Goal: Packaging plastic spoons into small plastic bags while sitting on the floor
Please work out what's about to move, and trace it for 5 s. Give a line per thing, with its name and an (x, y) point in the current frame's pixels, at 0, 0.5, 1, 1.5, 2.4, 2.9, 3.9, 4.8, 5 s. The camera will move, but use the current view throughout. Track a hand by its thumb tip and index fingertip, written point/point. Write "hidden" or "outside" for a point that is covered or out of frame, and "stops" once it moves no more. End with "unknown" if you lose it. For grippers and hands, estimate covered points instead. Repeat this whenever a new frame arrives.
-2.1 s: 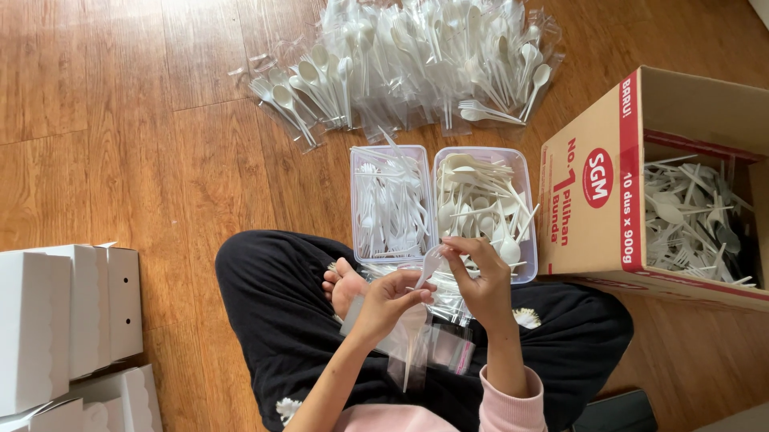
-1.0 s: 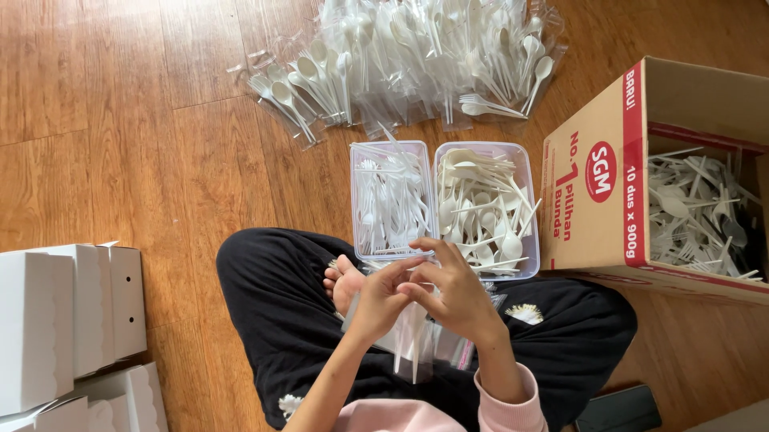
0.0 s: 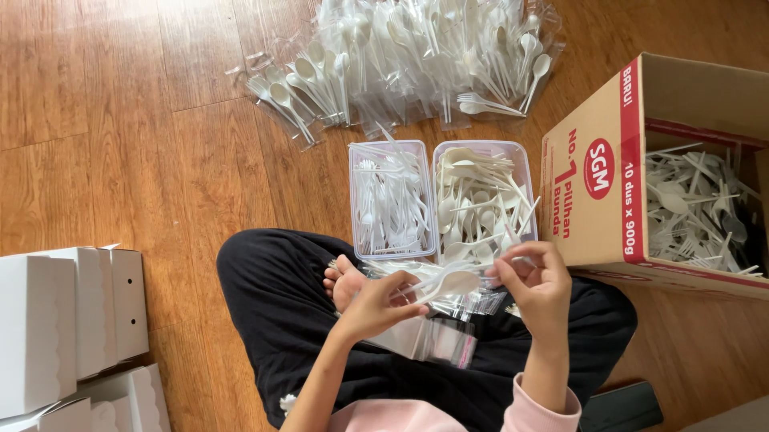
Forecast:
clear plastic bag with a spoon inside: (447, 283) (434, 288) (433, 292) (430, 288) (430, 288) (430, 288) (430, 288) hidden hidden
cream plastic spoon: hidden hidden hidden hidden hidden hidden (466, 249) (469, 242) (498, 237)
left hand: (424, 310)/(419, 286) (395, 288)/(398, 255) (410, 297)/(406, 289) (416, 333)/(417, 317) (417, 335)/(412, 329) (416, 336)/(416, 332) (402, 264)/(398, 261) (412, 278)/(401, 250) (415, 278)/(401, 247)
right hand: (496, 265)/(514, 251) (469, 306)/(481, 270) (466, 303)/(476, 310) (490, 251)/(497, 254) (457, 254)/(460, 248) (458, 253)/(463, 249) (460, 254)/(465, 249) (465, 246)/(464, 238) (488, 228)/(491, 223)

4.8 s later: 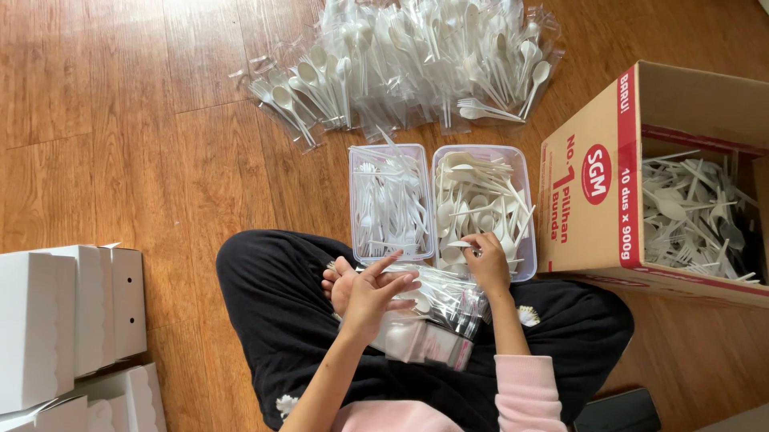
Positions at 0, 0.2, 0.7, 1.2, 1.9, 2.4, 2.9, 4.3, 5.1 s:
cream plastic spoon: (469, 245) (497, 239) (534, 246) (484, 252) (421, 300) (415, 327) (410, 328) (406, 333) (403, 332)
white plastic fork: hidden hidden hidden hidden hidden hidden hidden (411, 243) (440, 230)
left hand: (411, 278)/(401, 251) (414, 278)/(401, 248) (424, 283)/(414, 252) (435, 296)/(432, 267) (429, 286)/(423, 258) (431, 289)/(427, 255) (427, 286)/(419, 249) (420, 291)/(421, 255) (413, 284)/(409, 251)
right hand: (464, 248)/(463, 240) (488, 231)/(491, 226) (559, 236)/(577, 230) (506, 238)/(542, 218) (435, 264)/(431, 258) (415, 288)/(431, 295) (441, 283)/(428, 272) (403, 257)/(404, 240) (447, 242)/(438, 212)

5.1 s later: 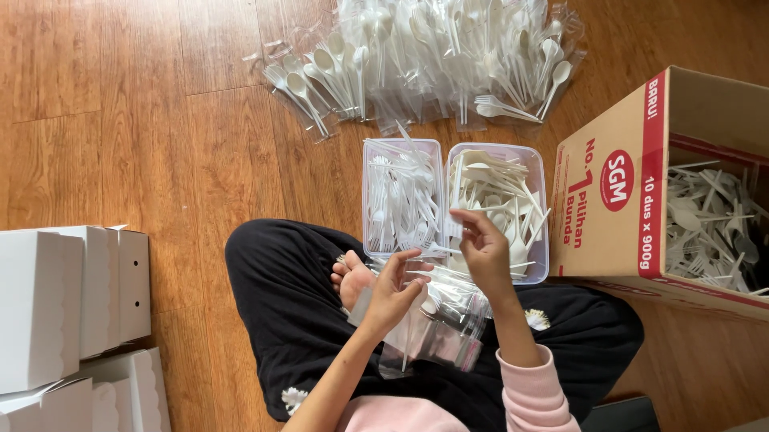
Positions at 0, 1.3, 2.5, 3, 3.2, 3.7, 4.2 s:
small clear plastic bag: (405, 332) (402, 336) (396, 341) (397, 348) (400, 351) (406, 354) (390, 332)
cream plastic spoon: (410, 330) (412, 330) (395, 344) (399, 352) (402, 355) (404, 359) (390, 337)
white plastic fork: (453, 230) (470, 258) (401, 319) (401, 339) (403, 344) (406, 348) (389, 332)
left hand: (421, 283)/(419, 249) (428, 281)/(426, 250) (406, 301)/(414, 258) (423, 308)/(420, 263) (429, 310)/(428, 267) (432, 307)/(425, 268) (429, 285)/(423, 255)
right hand: (460, 242)/(452, 212) (499, 248)/(502, 244) (386, 315)/(403, 295) (427, 299)/(426, 290) (434, 299)/(434, 286) (444, 305)/(444, 298) (422, 312)/(421, 298)

